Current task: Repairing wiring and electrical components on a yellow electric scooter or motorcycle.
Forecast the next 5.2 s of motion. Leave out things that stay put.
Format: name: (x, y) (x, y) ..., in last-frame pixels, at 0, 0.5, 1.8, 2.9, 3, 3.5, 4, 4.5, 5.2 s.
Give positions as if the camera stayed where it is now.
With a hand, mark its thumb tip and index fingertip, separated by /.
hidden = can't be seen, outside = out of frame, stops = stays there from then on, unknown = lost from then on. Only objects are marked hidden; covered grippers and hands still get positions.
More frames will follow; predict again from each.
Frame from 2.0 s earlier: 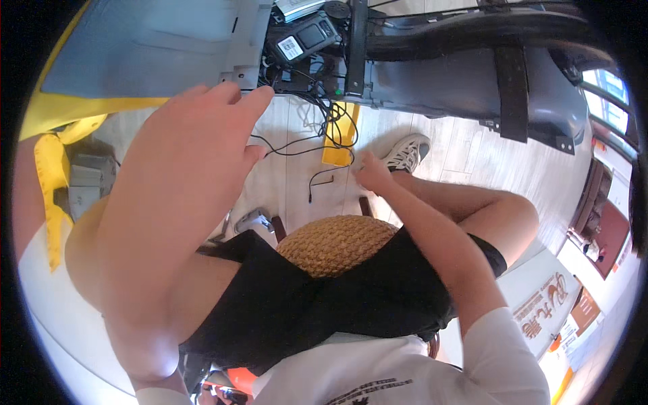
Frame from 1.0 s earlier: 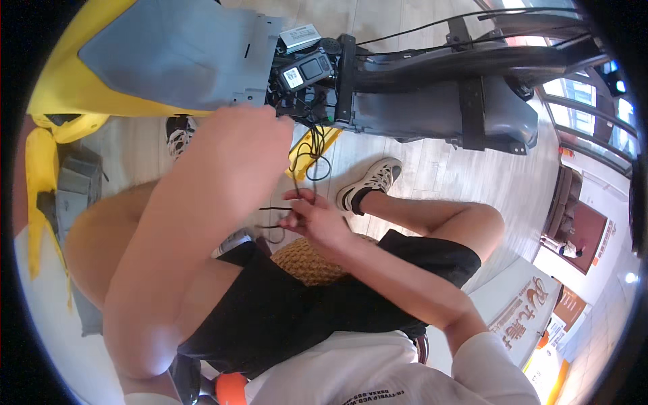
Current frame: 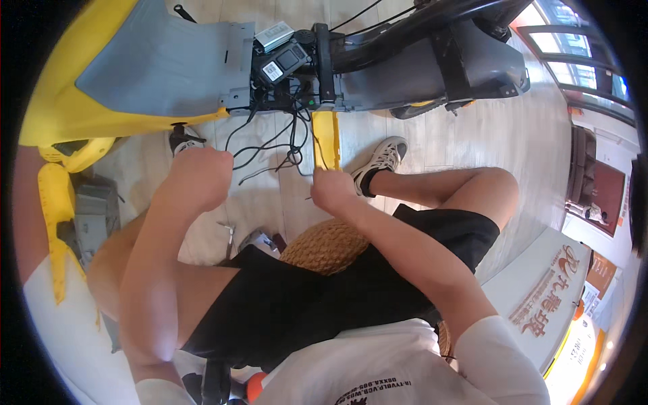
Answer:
black cable with black plug: (321, 162) (375, 145) (348, 107) (327, 116) (328, 116) (329, 116) (335, 117) (338, 118) (327, 119)
black cable with green connector: (311, 101) hidden (298, 115) (313, 119) stops
tangle of thin black wires: (271, 152) (303, 126) stops
left hand: (214, 179)/(217, 174) (344, 169)/(332, 147) (298, 122)/(297, 113) (308, 125)/(308, 116) stops
right hand: (320, 184)/(321, 178) (304, 225)/(303, 191) (350, 108)/(338, 108) (332, 119)/(331, 113) (332, 118)/(331, 112) (333, 116)/(330, 113) (338, 109)/(331, 108) (340, 108)/(331, 108) (330, 118)/(329, 117)

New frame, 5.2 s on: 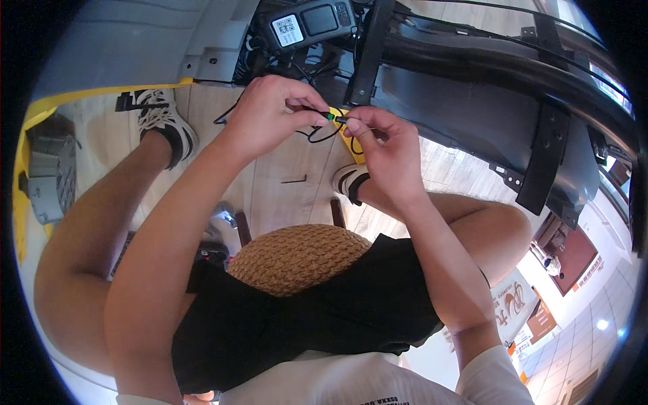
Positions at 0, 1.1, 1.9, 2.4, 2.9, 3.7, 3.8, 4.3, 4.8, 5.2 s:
black cable with black plug: (344, 123) (342, 120) (342, 119) (327, 173) (338, 223) (501, 289) (480, 253) (425, 238) (386, 219) (363, 205)
black cable with green connector: (329, 116) (330, 117) (330, 117) (316, 123) (342, 103) stops
tangle of thin black wires: (314, 136) (314, 136) (314, 136) (314, 136) (314, 136) (314, 136) (314, 136) (314, 136) (285, 142) (284, 141)
left hand: (319, 119)/(319, 109) (319, 121)/(318, 111) (321, 122)/(320, 112) (302, 129)/(310, 114) (222, 241)/(225, 203) (324, 124)/(307, 105) (274, 151)/(248, 129) (265, 161)/(238, 123) (269, 160)/(252, 147) (277, 178)/(267, 176)
right hand: (349, 124)/(347, 120) (349, 123)/(352, 120) (349, 124)/(352, 120) (337, 171)/(337, 167) (349, 231)/(343, 225) (503, 299)/(494, 292) (536, 240)/(538, 235) (502, 229)/(497, 222) (470, 207)/(458, 199) (430, 191)/(421, 187)

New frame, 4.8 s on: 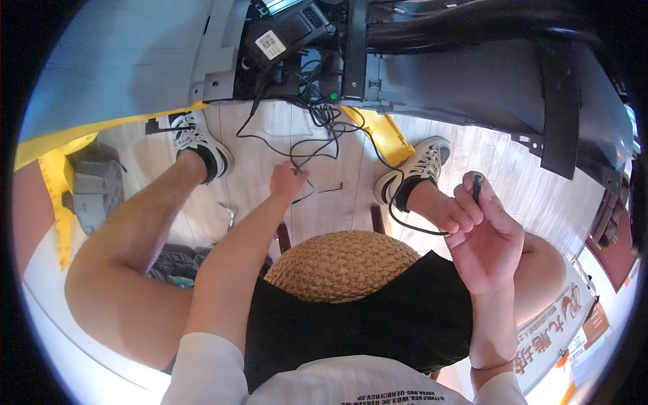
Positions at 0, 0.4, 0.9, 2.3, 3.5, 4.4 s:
black cable with black plug: (395, 211) (374, 200) (382, 183) (389, 168) hidden hidden
tangle of thin black wires: (304, 150) (300, 149) (303, 135) (309, 151) stops
left hand: (304, 172)/(288, 162) (311, 188)/(301, 187) (296, 130)/(298, 93) (302, 110)/(292, 115) (296, 105)/(282, 99) (287, 74)/(287, 66)
right hand: (490, 188)/(475, 180) (443, 176)/(434, 173) (401, 174)/(399, 175) (374, 169)/(376, 156) (318, 111)/(318, 102) (338, 90)/(339, 88)

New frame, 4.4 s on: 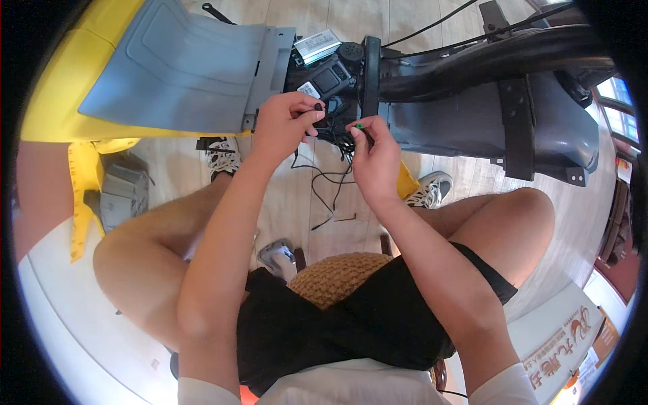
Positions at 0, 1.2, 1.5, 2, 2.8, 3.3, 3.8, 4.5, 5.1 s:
black cable with black plug: hidden (373, 137) (366, 136) (371, 136) (374, 151) (376, 151) (372, 138) (371, 139) (366, 138)
left hand: (319, 116)/(319, 110) (344, 137)/(348, 129) (349, 137)/(352, 128) (349, 138)/(353, 129) (351, 134)/(355, 126) (352, 135)/(356, 127) stops
right hand: (357, 131)/(358, 129) (374, 132)/(366, 126) (366, 133)/(359, 129) (369, 132)/(361, 130) (378, 124)/(368, 131) (374, 126)/(371, 141) (373, 127)/(374, 144) (375, 127)/(384, 142) (369, 126)/(377, 142)

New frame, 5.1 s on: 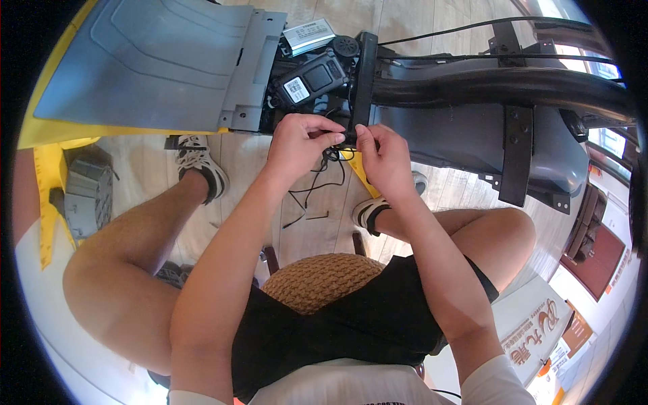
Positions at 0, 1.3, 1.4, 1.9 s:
black cable with black plug: (353, 142) (348, 143) (348, 142) (398, 144)
black cable with green connector: (345, 138) (341, 140) (340, 139) (350, 150)
right hand: (358, 129)/(363, 146) (349, 131)/(358, 147) (348, 130)/(354, 144) (470, 208)/(469, 194)

